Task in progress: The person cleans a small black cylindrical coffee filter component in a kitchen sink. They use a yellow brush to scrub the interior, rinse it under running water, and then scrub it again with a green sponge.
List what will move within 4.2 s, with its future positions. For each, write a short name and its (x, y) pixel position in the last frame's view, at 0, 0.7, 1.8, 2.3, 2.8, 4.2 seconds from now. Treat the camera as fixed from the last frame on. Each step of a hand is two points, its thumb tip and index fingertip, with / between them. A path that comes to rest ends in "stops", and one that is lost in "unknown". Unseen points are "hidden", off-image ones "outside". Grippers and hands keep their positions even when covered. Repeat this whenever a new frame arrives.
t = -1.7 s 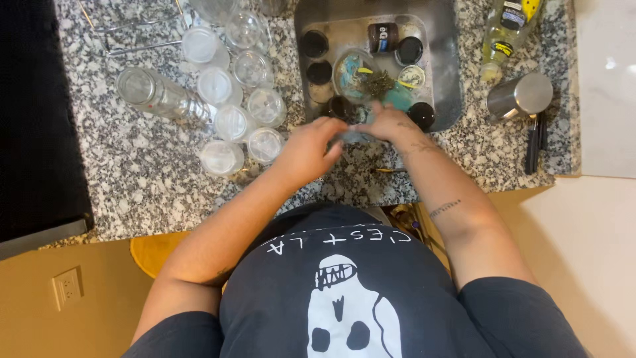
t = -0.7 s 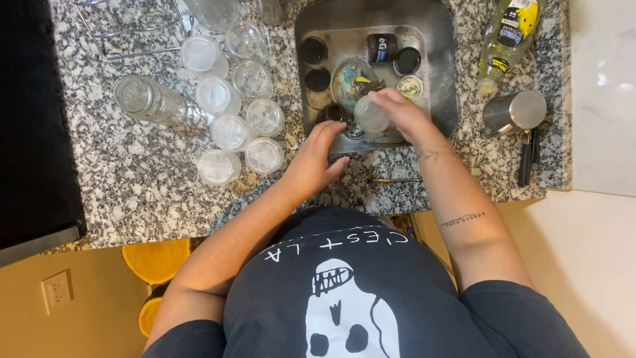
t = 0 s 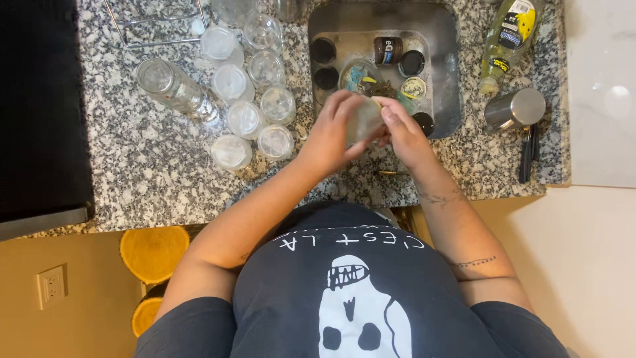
yellowish glass jar: (362, 119) (278, 126) (185, 151) (178, 160) stops
left hand: (364, 139)/(365, 96) (288, 148)/(262, 98) (200, 160)/(158, 133) (291, 168)/(287, 148) (336, 144)/(335, 135) (348, 144)/(345, 145)
right hand: (389, 110)/(376, 101) (358, 145)/(356, 136) (354, 148)/(355, 141) (372, 133)/(369, 128) (397, 126)/(393, 124) (362, 138)/(363, 134)

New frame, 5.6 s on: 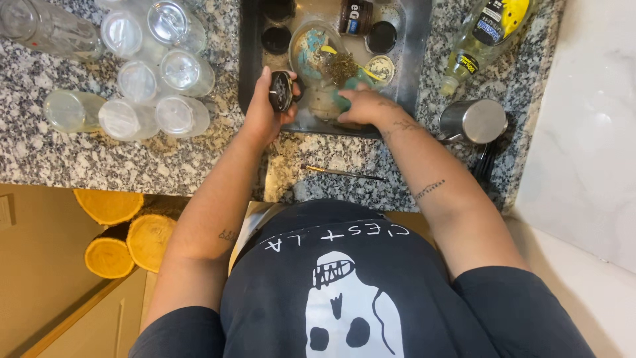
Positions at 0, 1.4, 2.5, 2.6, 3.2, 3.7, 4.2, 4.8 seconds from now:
small black round filter cap: (281, 92) (295, 80) (301, 103) (300, 100) (306, 106) (304, 104) (305, 94) (306, 93)
thin yellow cleaning tool: (352, 63) (352, 63) (352, 63) (352, 63) (352, 63) (352, 53) (359, 54) (367, 79)
green sponge: (347, 97) (336, 95) (326, 106) (326, 107) (329, 104) stops
left hand: (266, 68)/(295, 75) (269, 58)/(291, 61) (296, 75)/(301, 83) (295, 77)/(298, 85) (305, 78)/(307, 90) (301, 79)/(297, 90) (299, 82)/(291, 84) (292, 74)/(296, 85)
right hand: (338, 119)/(340, 93) (332, 95)/(318, 78) (308, 106)/(307, 98) (312, 110)/(307, 99) (318, 115)/(316, 106) (368, 69)/(352, 45) (370, 69)/(362, 61) (327, 78)/(337, 75)

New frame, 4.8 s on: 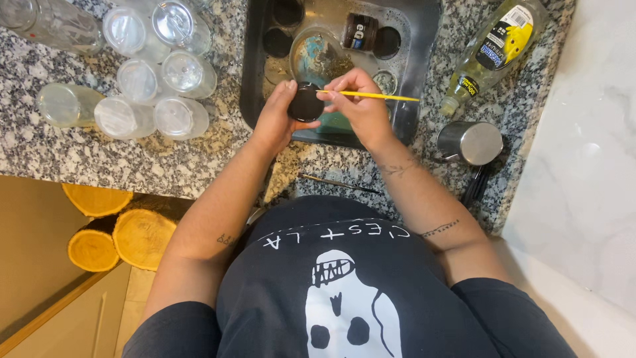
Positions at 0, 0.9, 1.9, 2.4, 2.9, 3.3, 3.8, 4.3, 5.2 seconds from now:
small black round filter cap: (306, 103) (305, 92) (307, 89) (307, 90) (308, 87) (317, 95) (314, 100) (315, 105) (314, 109)
thin yellow cleaning tool: (368, 95) (365, 95) (366, 92) (358, 97) (344, 88) (348, 105) (356, 107) (375, 111) (368, 108)
left hand: (293, 83)/(296, 94) (302, 96)/(304, 90) (303, 100)/(303, 93) (302, 99)/(303, 93) (302, 95)/(305, 85) (305, 104)/(311, 97) (318, 105)/(313, 98) (323, 110)/(317, 101) (324, 111)/(318, 106)
right hand: (329, 91)/(338, 89) (330, 90)/(336, 89) (333, 89)/(337, 88) (321, 98)/(326, 95) (345, 93)/(338, 84) (340, 108)/(331, 97) (344, 107)/(338, 103) (341, 108)/(345, 107) (332, 100)/(340, 104)

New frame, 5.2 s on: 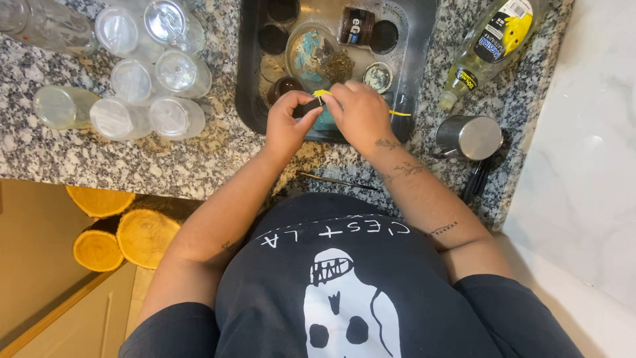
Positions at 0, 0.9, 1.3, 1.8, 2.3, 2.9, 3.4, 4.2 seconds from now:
thin yellow cleaning tool: (363, 104) (364, 108) (361, 106) (359, 106) (365, 89) (364, 89) (364, 114) (360, 115)
left hand: (319, 108)/(313, 104) (316, 106)/(308, 101) (317, 105)/(308, 101) (320, 110)/(311, 104) (311, 99)/(309, 95) (310, 101)/(305, 91) (313, 107)/(306, 95) (313, 106)/(308, 97)
right hand: (326, 97)/(335, 101) (326, 102)/(332, 102) (325, 99)/(332, 101) (325, 94)/(331, 99) (370, 63)/(346, 81) (349, 85)/(336, 85) (324, 110)/(325, 103) (325, 106)/(328, 105)

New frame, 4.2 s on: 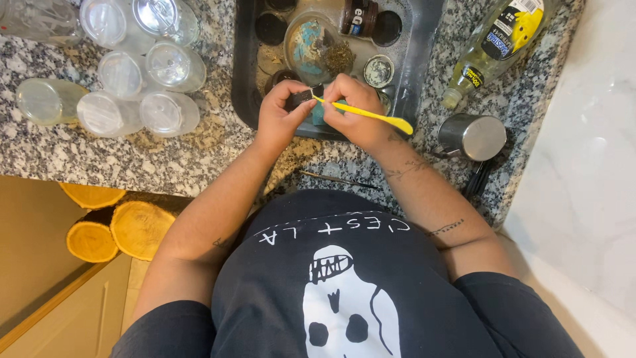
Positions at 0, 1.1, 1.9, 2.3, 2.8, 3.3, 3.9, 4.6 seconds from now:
small black round filter cap: (305, 95) (305, 96) (318, 85) (324, 97) (306, 87) (308, 94) stops
thin yellow cleaning tool: (364, 112) (364, 107) (354, 74) (349, 82) (386, 108) (351, 128) (334, 128) (338, 130)
left hand: (315, 102)/(309, 92) (317, 102)/(309, 96) (319, 109)/(315, 104) (328, 123)/(315, 69) (297, 93)/(312, 58) (294, 77)/(318, 74) (290, 67)/(319, 77) (291, 73)/(315, 70)
right hand: (327, 103)/(331, 102) (323, 97)/(330, 99) (339, 84)/(336, 82) (337, 100)/(335, 98) (362, 97)/(345, 106) (337, 112)/(334, 96) (326, 113)/(323, 111) (324, 116)/(324, 111)

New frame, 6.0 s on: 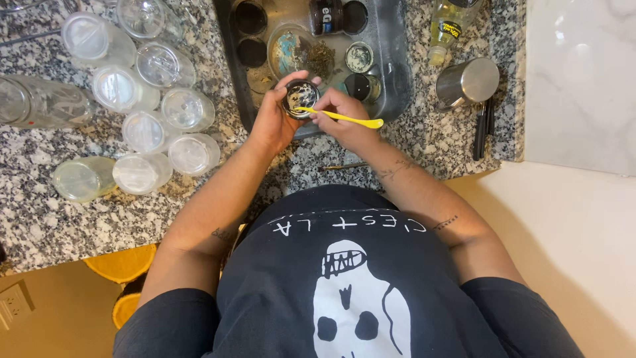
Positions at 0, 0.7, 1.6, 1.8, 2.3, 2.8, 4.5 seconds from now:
small black round filter cap: (300, 98) (305, 108) (296, 95) (298, 96) (288, 93) (326, 64) (338, 28)
thin yellow cleaning tool: (339, 116) (337, 111) (348, 99) (331, 104) (355, 88) (346, 106) (346, 106)
left hand: (285, 91)/(303, 72) (300, 91)/(317, 85) (278, 76)/(305, 72) (279, 77)/(306, 75) (272, 78)/(295, 77) (302, 41)/(337, 42) outside/(341, 7)
right hand: (317, 113)/(314, 107) (319, 116)/(320, 118) (329, 98)/(341, 100) (316, 100)/(328, 103) (338, 89)/(351, 95) outside unknown

